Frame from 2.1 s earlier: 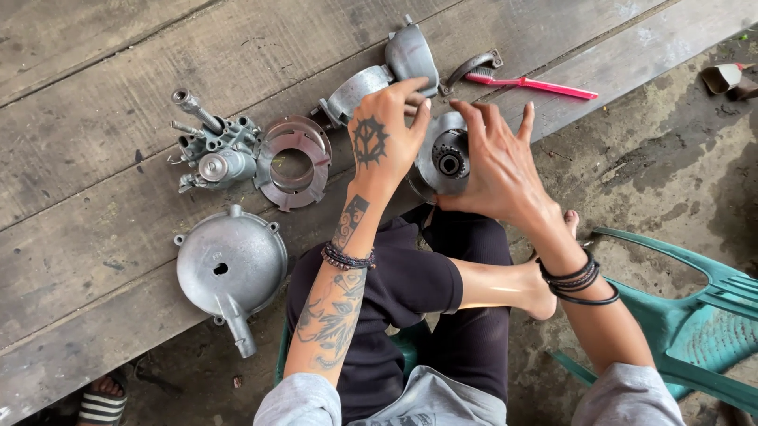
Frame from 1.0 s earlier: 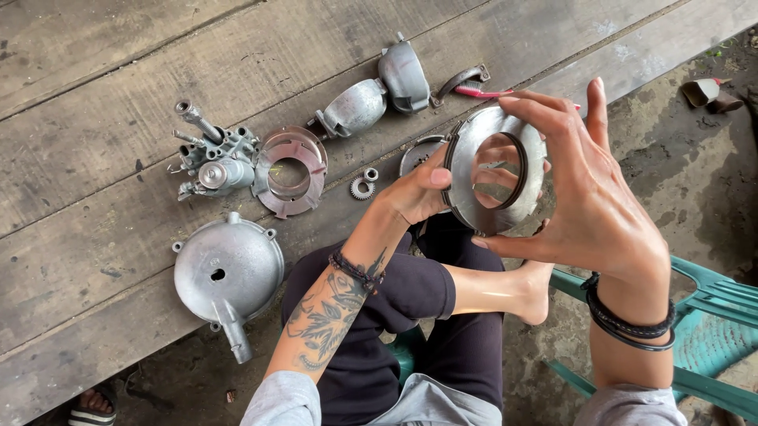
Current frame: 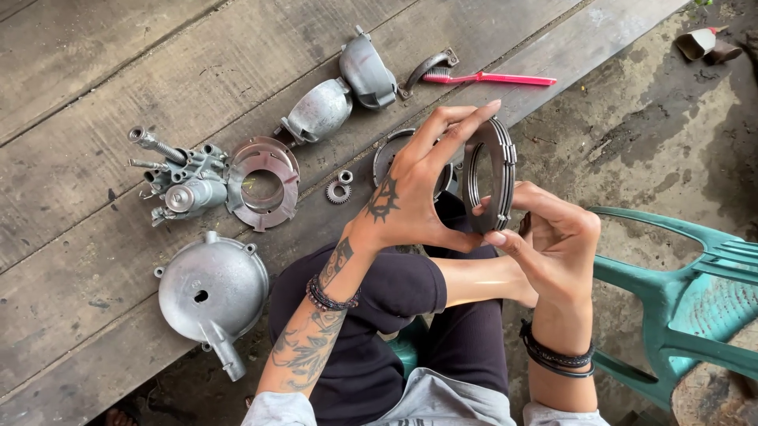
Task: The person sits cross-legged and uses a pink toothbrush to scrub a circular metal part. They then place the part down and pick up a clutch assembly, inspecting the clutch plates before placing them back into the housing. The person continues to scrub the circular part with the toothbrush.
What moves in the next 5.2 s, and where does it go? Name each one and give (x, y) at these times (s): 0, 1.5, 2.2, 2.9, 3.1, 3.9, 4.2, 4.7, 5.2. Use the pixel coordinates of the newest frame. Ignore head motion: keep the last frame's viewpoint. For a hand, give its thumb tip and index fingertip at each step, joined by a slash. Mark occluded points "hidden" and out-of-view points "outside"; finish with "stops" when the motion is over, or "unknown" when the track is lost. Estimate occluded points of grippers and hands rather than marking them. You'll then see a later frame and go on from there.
stack of ring-shaped clutch plates: (490, 175) (488, 186) (494, 194) (495, 210) (495, 212) (499, 217) (496, 217) (497, 215) (492, 205)
left hand: (491, 236)/(492, 107) (483, 247)/(501, 128) (495, 256)/(509, 134) (478, 268)/(505, 132) (479, 270)/(505, 124) (475, 271)/(487, 103) (476, 277)/(490, 105) (474, 273)/(483, 99) (477, 267)/(482, 97)
right hand: (486, 232)/(489, 208) (517, 247)/(535, 198) (479, 248)/(481, 234) (455, 265)/(544, 155) (462, 271)/(540, 159) (473, 276)/(564, 173) (473, 276)/(548, 169) (475, 274)/(547, 165) (463, 264)/(532, 158)

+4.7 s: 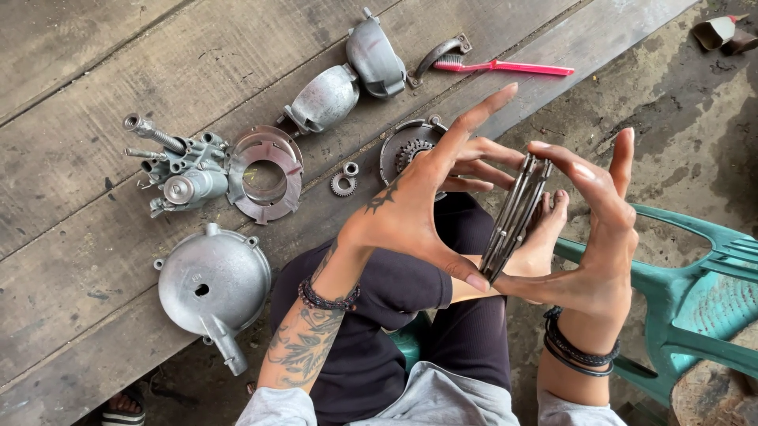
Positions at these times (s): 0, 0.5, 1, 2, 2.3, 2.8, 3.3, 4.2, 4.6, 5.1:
stack of ring-shaped clutch plates: (514, 220) (508, 209) (489, 182) (444, 162) (442, 165) (481, 161) (476, 156) (415, 161) stops
left hand: (489, 282)/(503, 94) (491, 275)/(501, 92) (372, 117)/(402, 30) (427, 147)/(421, 130) (429, 148)/(427, 132) (451, 174)/(461, 103) (446, 168)/(457, 99) (384, 128)/(374, 106) (386, 127)/(374, 103) (382, 164)/(374, 144)
right hand: (487, 280)/(571, 169) (474, 269)/(555, 160) (464, 232)/(521, 127) (432, 230)/(460, 109) (435, 218)/(460, 108) (451, 221)/(499, 99) (447, 211)/(499, 100) (415, 209)/(408, 116) (414, 210)/(408, 112) (418, 210)/(413, 113)

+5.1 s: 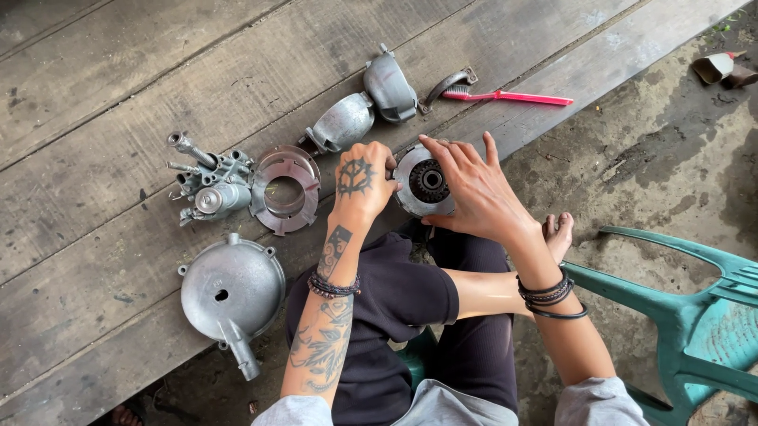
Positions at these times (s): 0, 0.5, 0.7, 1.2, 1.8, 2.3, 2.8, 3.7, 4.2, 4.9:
stack of ring-shaped clutch plates: (428, 180) (428, 180) (429, 180) (440, 169) (425, 182) (431, 180) (425, 178) (426, 182) stops
left hand: (395, 184)/(388, 167) (392, 181)/(392, 162) (395, 174)/(396, 154) (407, 157)/(397, 131) (389, 136)/(386, 120) (394, 136)/(390, 121) (396, 136)/(391, 121) (395, 176)/(394, 160) (394, 168)/(394, 156) (401, 159)/(398, 155)
right hand: (428, 228)/(426, 138) (424, 225)/(433, 139) (424, 225)/(432, 138) (431, 214)/(445, 128) (425, 222)/(420, 142) (421, 221)/(440, 142) (411, 214)/(440, 137) (415, 226)/(407, 155) (472, 161)/(462, 156) (469, 166)/(472, 151)

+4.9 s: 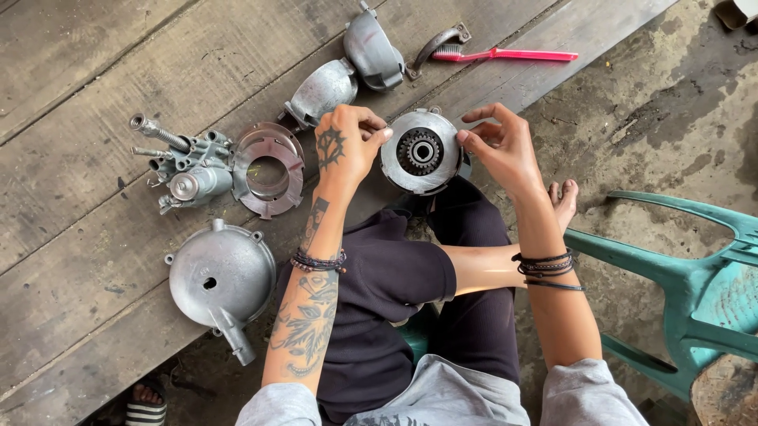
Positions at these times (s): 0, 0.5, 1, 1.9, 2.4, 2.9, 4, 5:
stack of ring-shaped clutch plates: (420, 151) (422, 150) (422, 151) (420, 153) (420, 155) (419, 154) (437, 158) (437, 158)
left hand: (388, 131)/(384, 126) (391, 130)/(391, 122) (390, 131)/(389, 123) (391, 128)/(392, 123) (390, 130)/(389, 124) (383, 133)/(381, 121) (428, 169)/(432, 139) (416, 161)/(448, 150)
right hand: (460, 135)/(464, 118) (460, 130)/(463, 129) (459, 132)/(462, 131) (459, 139)/(462, 141) (458, 138)/(461, 139) (453, 149)/(459, 121) (510, 206)/(507, 196) (512, 201)/(509, 193)

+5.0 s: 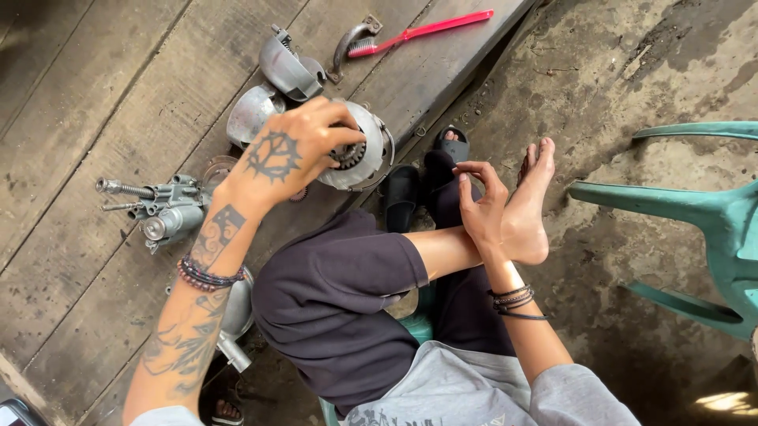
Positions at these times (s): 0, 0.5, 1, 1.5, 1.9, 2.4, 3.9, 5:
left hand: (332, 159)/(357, 142) (340, 161)/(358, 156) (339, 146)/(358, 153) (336, 157)/(355, 154) (339, 161)/(358, 157) (342, 162)/(358, 152) (373, 187)/(379, 121) (305, 145)/(302, 121)
right hand: (464, 173)/(456, 166) (464, 173)/(456, 166) (464, 173)/(456, 166) (463, 173)/(456, 166) (462, 173)/(455, 166) (461, 172)/(454, 165) (458, 175)/(450, 168) (385, 164)/(377, 134)

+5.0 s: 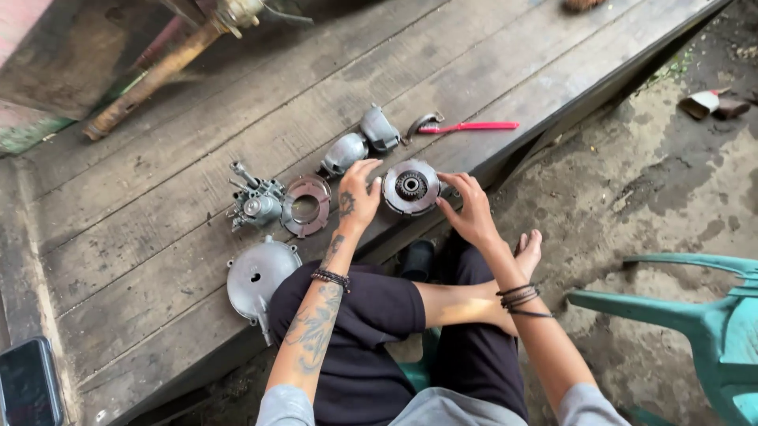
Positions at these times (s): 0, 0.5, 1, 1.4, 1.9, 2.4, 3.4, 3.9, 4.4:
left hand: (379, 177)/(382, 161) (391, 177)/(392, 167) (389, 179)/(392, 166) (393, 175)/(394, 165) (392, 172)/(393, 167) (395, 169)/(395, 161) (394, 175)/(390, 164) (397, 182)/(389, 168) (389, 180)/(391, 169)
right hand: (437, 199)/(437, 175) (445, 189)/(436, 171) (449, 182)/(441, 168) (441, 175)/(441, 166) (440, 176)/(438, 172) (433, 180)/(435, 168) (423, 181)/(433, 174) (434, 181)/(433, 173) (450, 161)/(452, 147)

